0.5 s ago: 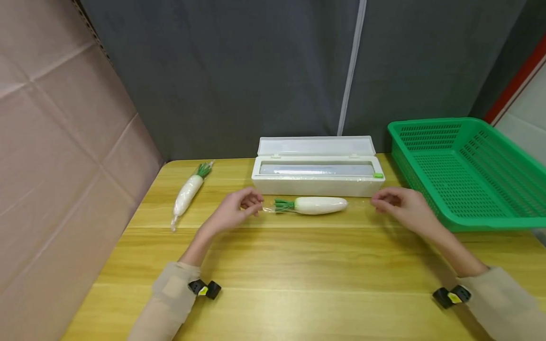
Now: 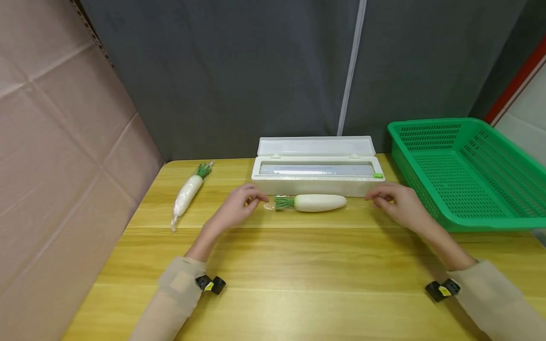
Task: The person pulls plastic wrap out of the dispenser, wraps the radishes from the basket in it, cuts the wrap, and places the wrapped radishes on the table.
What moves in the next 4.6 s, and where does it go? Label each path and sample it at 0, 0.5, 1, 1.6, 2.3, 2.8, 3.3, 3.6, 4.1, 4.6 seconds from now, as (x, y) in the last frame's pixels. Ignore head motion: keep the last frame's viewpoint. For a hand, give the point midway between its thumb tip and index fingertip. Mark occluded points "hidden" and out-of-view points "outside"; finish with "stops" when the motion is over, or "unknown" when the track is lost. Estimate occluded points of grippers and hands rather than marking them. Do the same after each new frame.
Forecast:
left hand: (263, 201) (265, 197) (269, 195) (272, 193) (273, 191) (272, 192) (271, 194) (270, 194) stops
right hand: (372, 198) (367, 197) (362, 195) (360, 194) (355, 197) (353, 197) (356, 196) (359, 196) (363, 195) (378, 190)

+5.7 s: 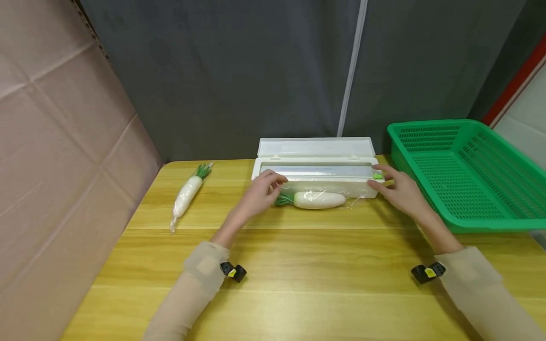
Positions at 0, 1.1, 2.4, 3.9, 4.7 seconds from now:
left hand: (283, 185) (332, 181) (377, 176) stops

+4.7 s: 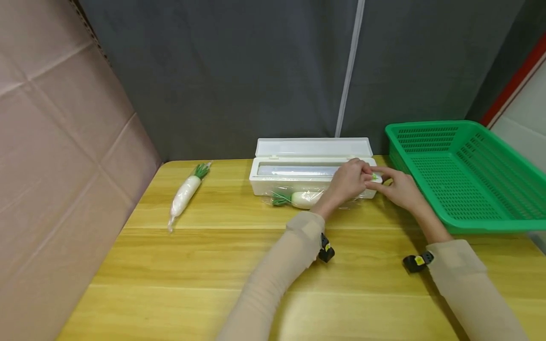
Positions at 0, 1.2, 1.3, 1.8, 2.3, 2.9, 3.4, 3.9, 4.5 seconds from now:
small green slide cutter: (374, 176) (370, 176) (369, 175) (360, 177) (350, 177) (335, 176) (325, 176) (319, 176) (312, 176)
left hand: (372, 177) (367, 176) (367, 176) (360, 176) (349, 175) (334, 176) (325, 175) (319, 176) (312, 175)

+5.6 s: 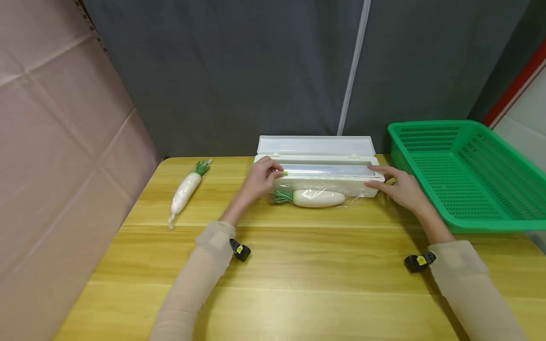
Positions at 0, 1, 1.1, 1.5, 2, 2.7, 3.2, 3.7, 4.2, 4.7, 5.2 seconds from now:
small green slide cutter: (284, 173) (265, 172) (263, 172) stops
left hand: (283, 173) (261, 171) (260, 171) (253, 170) (254, 171) (256, 169) (266, 172) (269, 173) (270, 173) (268, 176) (267, 179)

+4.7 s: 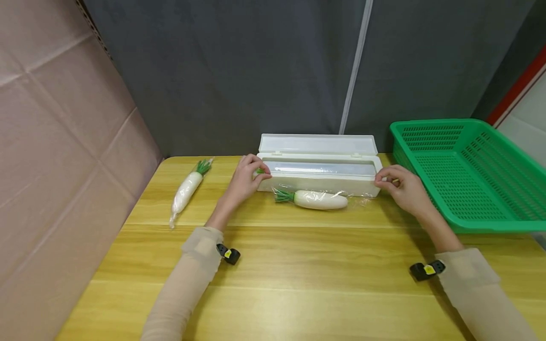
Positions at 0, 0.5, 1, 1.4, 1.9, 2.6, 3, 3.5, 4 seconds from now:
left hand: (269, 176) (268, 179) (270, 182) (271, 190) (271, 197) (273, 203) (273, 204) (273, 202) (278, 198)
right hand: (377, 182) (377, 182) (376, 183) (376, 186) (374, 192) (370, 202) (367, 204) (360, 203) (362, 195)

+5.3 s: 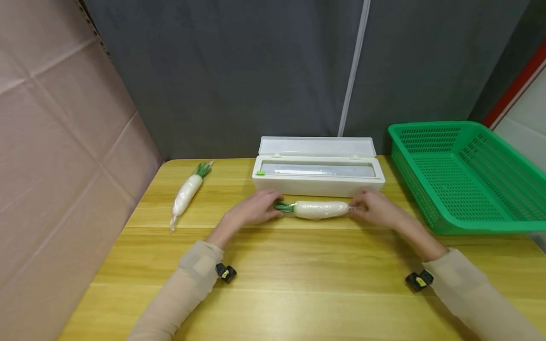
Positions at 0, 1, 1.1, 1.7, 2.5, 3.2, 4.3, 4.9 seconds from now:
white radish with green leaves: (316, 209) (321, 198) (322, 197) (323, 183) (323, 178) (324, 177) (318, 180) (321, 184)
clear plastic wrap sheet: (317, 209) (321, 198) (322, 197) (323, 183) (323, 178) (324, 177) (318, 180) (321, 184)
left hand: (283, 209) (284, 201) (284, 198) (276, 172) (274, 179) (272, 180) (264, 172) (272, 172)
right hand: (350, 215) (362, 199) (363, 197) (366, 182) (373, 173) (375, 172) (367, 183) (345, 191)

